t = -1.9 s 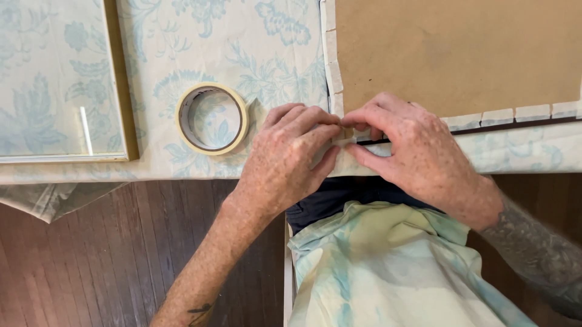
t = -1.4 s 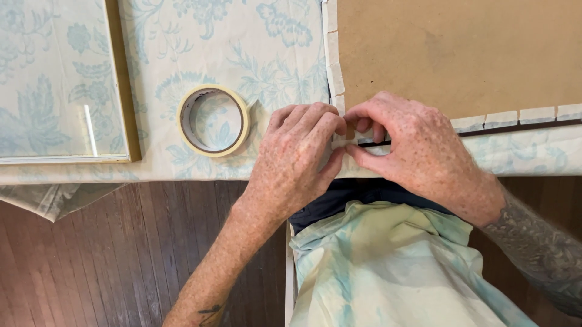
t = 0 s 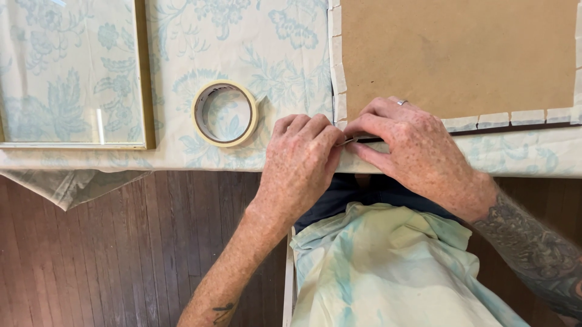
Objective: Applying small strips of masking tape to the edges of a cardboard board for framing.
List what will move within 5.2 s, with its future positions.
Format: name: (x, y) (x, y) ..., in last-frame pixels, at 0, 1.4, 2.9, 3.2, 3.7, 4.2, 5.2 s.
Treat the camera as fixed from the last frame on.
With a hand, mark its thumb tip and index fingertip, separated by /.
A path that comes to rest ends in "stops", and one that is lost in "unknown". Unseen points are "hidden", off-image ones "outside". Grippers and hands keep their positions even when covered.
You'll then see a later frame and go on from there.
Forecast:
left hand: (338, 140)/(335, 144) (337, 138)/(338, 135) (329, 129)/(331, 131) (327, 128)/(328, 131) (327, 128)/(327, 132) (329, 127)/(334, 126) (329, 126)/(332, 125)

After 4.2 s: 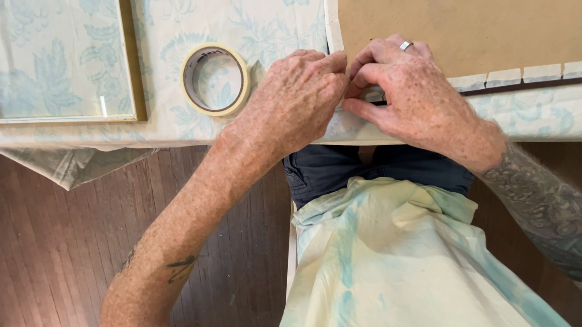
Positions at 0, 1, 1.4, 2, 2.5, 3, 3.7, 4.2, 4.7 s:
left hand: (329, 92)/(333, 90) (328, 91)/(332, 91) (330, 93)/(328, 96) (333, 97)/(340, 94) (343, 97)/(341, 81) (340, 101)/(334, 81) (337, 102)/(330, 75) (339, 105)/(334, 74) (345, 103)/(341, 61)
right hand: (342, 107)/(354, 95) (348, 101)/(357, 93) (351, 97)/(362, 91) (356, 98)/(367, 93) (350, 100)/(364, 86) (357, 102)/(361, 85) (374, 92)/(364, 83) (347, 121)/(348, 116) (349, 122)/(355, 109)

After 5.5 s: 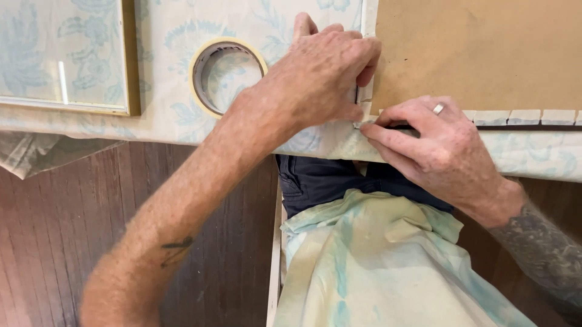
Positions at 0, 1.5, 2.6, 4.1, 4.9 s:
left hand: (350, 114)/(356, 84) (363, 173)/(375, 136) (389, 173)/(370, 145) (345, 117)/(374, 97) (367, 146)/(368, 124)
right hand: (371, 133)/(367, 126) (392, 134)/(356, 134) (389, 137)/(358, 131) (379, 142)/(379, 133) (396, 126)/(389, 112)

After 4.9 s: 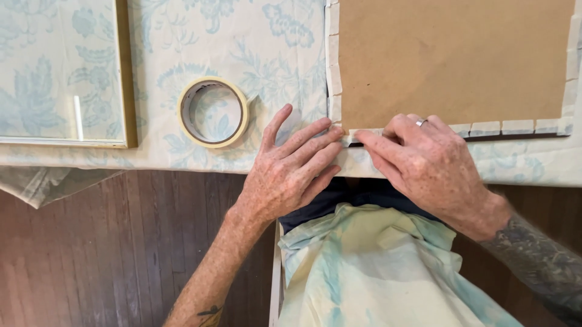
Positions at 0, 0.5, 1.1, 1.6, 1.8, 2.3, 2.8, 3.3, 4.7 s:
brown cardboard backing board with taped edges: (453, 60) (453, 60) (453, 60) (453, 60) (453, 60) (453, 60) (468, 47) outside (520, 35)
left hand: (341, 165)/(340, 144) (343, 167)/(341, 147) (314, 139)/(336, 129) (317, 135)/(338, 128) (320, 150)/(337, 128) (350, 165)/(322, 116) (300, 128)/(295, 92) outside outside
right hand: (369, 144)/(361, 132) (363, 168)/(352, 145) (355, 153)/(357, 150) (352, 154)/(351, 151) (466, 132)/(466, 131) (578, 139)/outside outside outside outside

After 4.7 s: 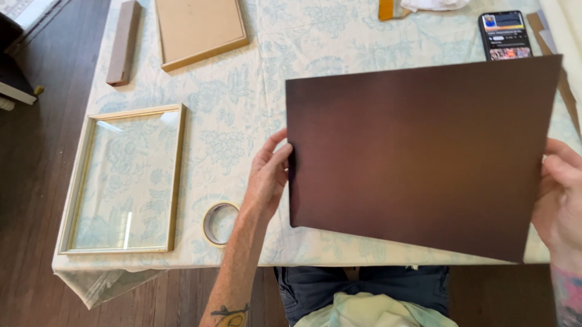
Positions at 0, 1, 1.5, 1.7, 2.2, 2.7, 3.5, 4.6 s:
brown cardboard backing board with taped edges: (414, 154) (358, 121) (349, 168) stops
left hand: (289, 146)/(292, 130) (315, 137)/(332, 138) (269, 168)/(265, 144) (271, 161)/(270, 143) (271, 161)/(261, 148) (322, 155)/(310, 126) (336, 147)/(328, 120) (405, 165)/(402, 135)
right hand: (550, 161)/(536, 143) (448, 118)/(433, 115) (427, 128)/(427, 122) (421, 131)/(428, 119) (426, 158)/(429, 133) (352, 162)/(351, 133) (446, 109)/(427, 102) (435, 162)/(411, 138)

